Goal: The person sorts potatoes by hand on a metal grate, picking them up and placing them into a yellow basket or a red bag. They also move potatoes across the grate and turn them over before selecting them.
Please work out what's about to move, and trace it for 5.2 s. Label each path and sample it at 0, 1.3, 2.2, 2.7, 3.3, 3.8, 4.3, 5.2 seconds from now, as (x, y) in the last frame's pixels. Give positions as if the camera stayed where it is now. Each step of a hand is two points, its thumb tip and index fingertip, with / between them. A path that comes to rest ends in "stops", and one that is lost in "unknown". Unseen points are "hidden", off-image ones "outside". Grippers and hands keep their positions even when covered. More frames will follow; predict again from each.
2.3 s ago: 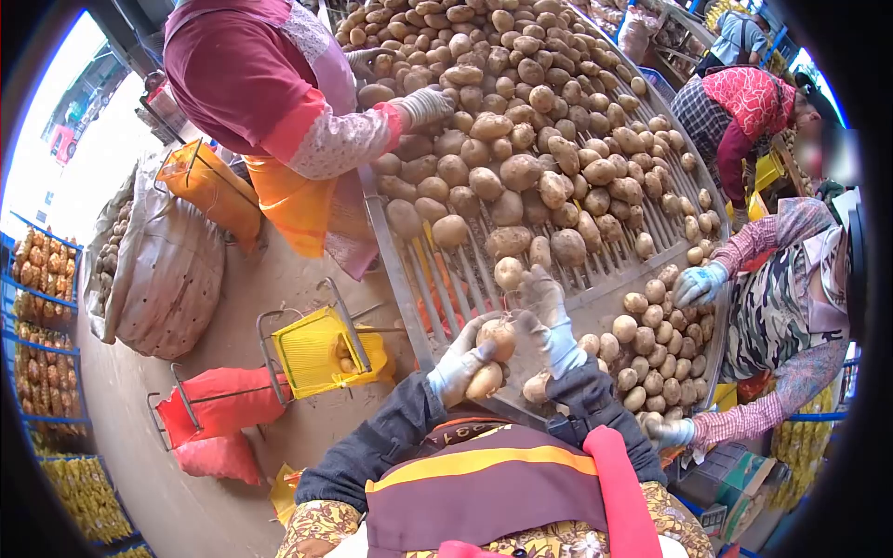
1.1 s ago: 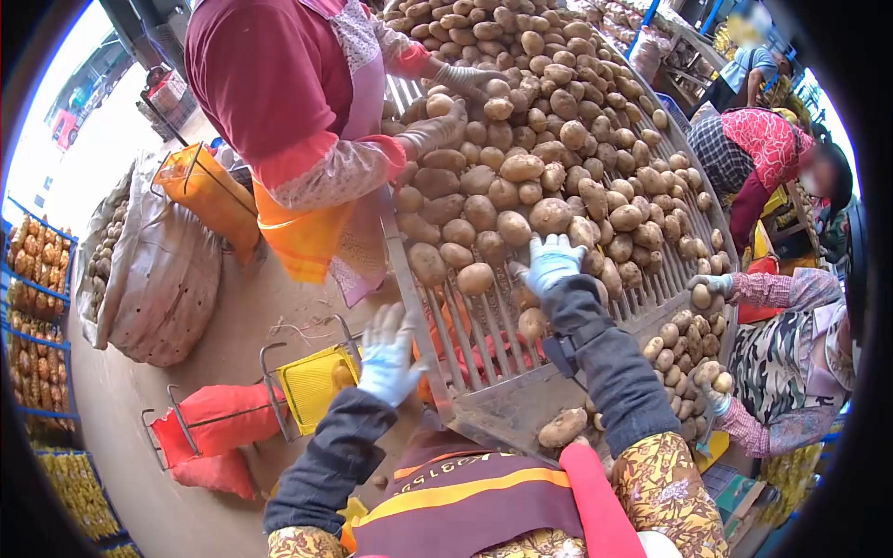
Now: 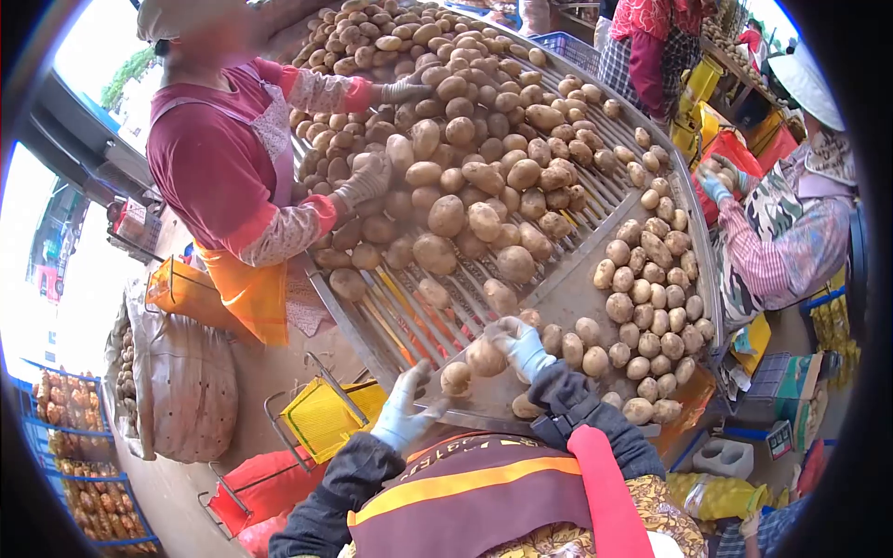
round brown potato: (486, 356) (325, 413) hidden hidden hidden hidden hidden hidden
large oval potato: hidden hidden (490, 301) (547, 362) (469, 381) (384, 391) hidden hidden
left hand: (446, 405)/(428, 365) (314, 398)/(311, 395) (467, 387)/(477, 378) (507, 326)/(526, 294) (496, 313)/(522, 322) (371, 359)/(400, 360) (439, 390)/(433, 342) (525, 390)/(534, 355)
right hand: (487, 329)/(485, 327) (431, 282)/(422, 248) (497, 376)/(479, 353) (579, 336)/(551, 334) (497, 342)/(500, 322) (514, 320)/(514, 310) (500, 382)/(496, 368) (534, 337)/(541, 312)

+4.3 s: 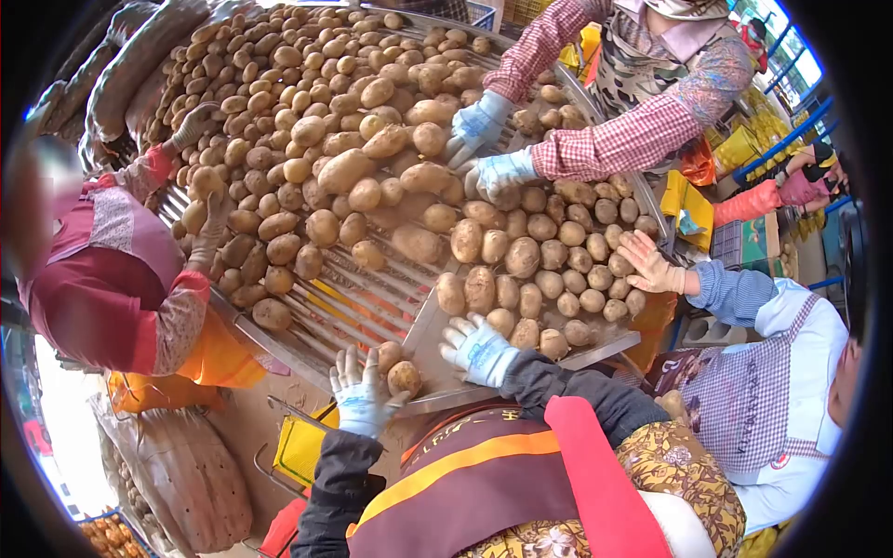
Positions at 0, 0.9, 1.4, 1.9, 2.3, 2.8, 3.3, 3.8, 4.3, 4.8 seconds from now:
left hand: (400, 396)/(372, 352) (486, 359)/(481, 322) (477, 366)/(478, 323) (480, 366)/(503, 321) (481, 368)/(500, 317) (483, 363)/(503, 317) (480, 308)/(474, 262) (471, 258)/(461, 219) (490, 316)/(480, 273) (481, 345)/(468, 291)
right hand: (457, 364)/(447, 350) (473, 306)/(471, 277) (502, 315)/(497, 293) (542, 353)/(550, 324) (581, 306)/(594, 291) (515, 371)/(517, 329) (525, 335)/(529, 302) (514, 211)/(519, 182) (526, 236)/(529, 219) (490, 349)/(493, 307)

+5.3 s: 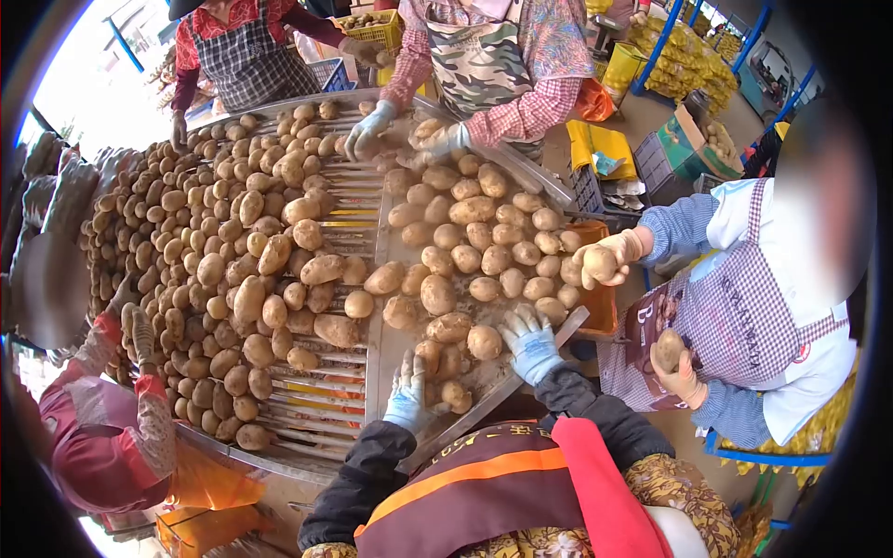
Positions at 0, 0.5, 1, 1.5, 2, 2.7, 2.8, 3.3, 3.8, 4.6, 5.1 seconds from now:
left hand: (447, 408)/(416, 354) (379, 364)/(354, 334) (248, 319)/(218, 299) (290, 299)/(275, 271) (382, 413)/(365, 377) (402, 415)/(380, 384) (395, 413)/(373, 383) (392, 391)/(355, 351) (424, 401)/(413, 366) (413, 414)/(401, 374) (356, 426)/(352, 408)
right hand: (503, 359)/(497, 329) (451, 317)/(444, 296) (285, 274)/(272, 239) (294, 276)/(284, 259) (396, 306)/(392, 281) (334, 346)/(321, 324) (306, 326)/(292, 296) (408, 374)/(396, 336) (450, 379)/(446, 349) (464, 364)/(457, 342) (397, 345)/(399, 320)

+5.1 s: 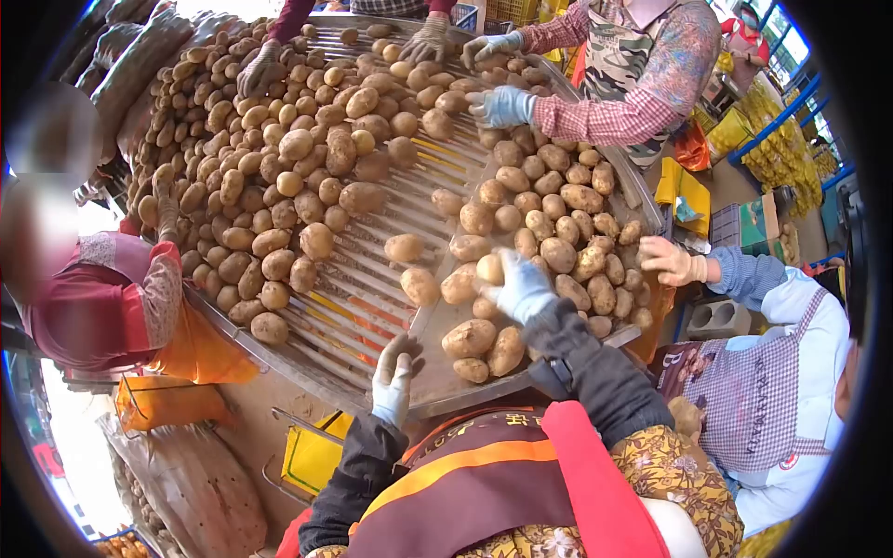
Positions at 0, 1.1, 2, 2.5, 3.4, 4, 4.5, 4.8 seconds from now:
large oblong potato: (469, 339) (331, 425) hidden hidden hidden hidden hidden hidden
left hand: (404, 354)/(403, 334) (307, 434)/(338, 401) (418, 400)/(398, 357) (424, 250)/(402, 217) (492, 296)/(483, 251) (489, 357)/(482, 294) (460, 289)/(451, 267) (431, 277)/(451, 281)
right hand: (478, 288)/(488, 264) (351, 438)/(332, 400) (446, 372)/(438, 346) (498, 237)/(507, 202) (524, 360)/(524, 325) (529, 330)/(535, 308) (516, 267)/(527, 253) (509, 235)/(503, 215)

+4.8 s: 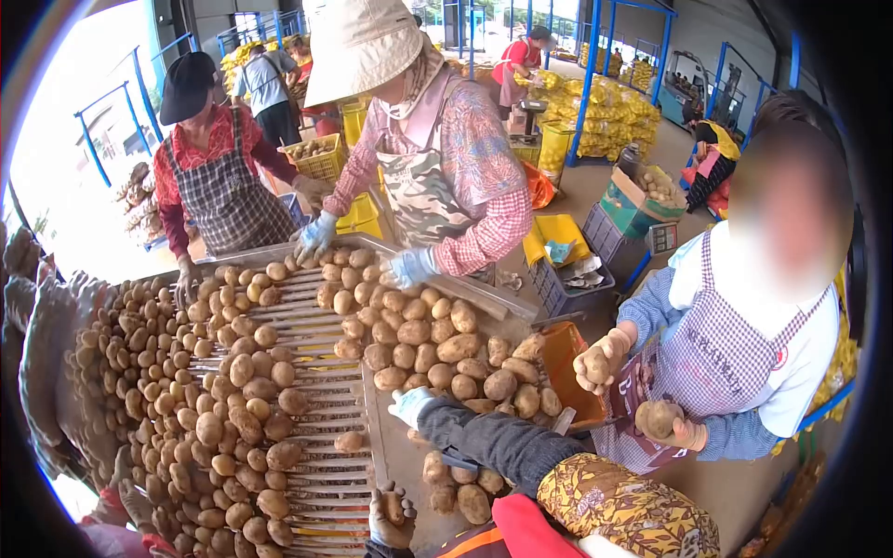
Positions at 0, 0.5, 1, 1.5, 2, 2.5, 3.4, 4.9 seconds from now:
oblong brown potato: hidden (374, 530) (386, 540) (400, 550) outside outside hidden hidden
oval pale potato: hidden (391, 514) (399, 539) (391, 524) outside hidden hidden hidden
left hand: (372, 494)/(390, 486) (359, 527)/(377, 506) (370, 528)/(390, 508) (374, 542)/(397, 519) outside outside unknown
right hand: (411, 423)/(397, 408) (459, 522)/(429, 507) (411, 541)/(396, 523) (390, 516)/(382, 518) outside outside outside (556, 438)/(565, 421)

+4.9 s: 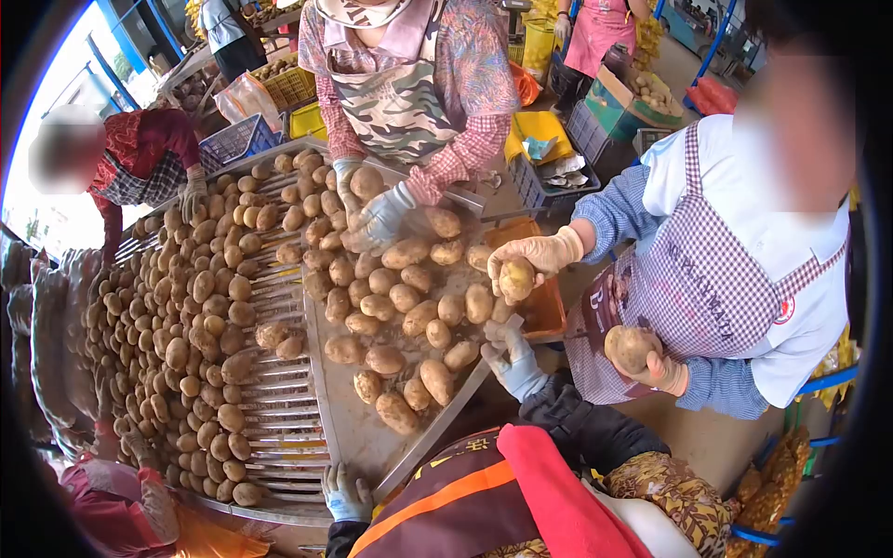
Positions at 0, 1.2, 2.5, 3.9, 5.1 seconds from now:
left hand: (362, 482)/(342, 465) (356, 481)/(337, 466) (210, 469)/(187, 461) (222, 416)/(214, 399) (293, 396)/(271, 368)
right hand: (481, 349)/(492, 330) (398, 421)/(380, 390) (238, 381)/(219, 354) (227, 382)/(216, 372) (394, 398)/(390, 364)

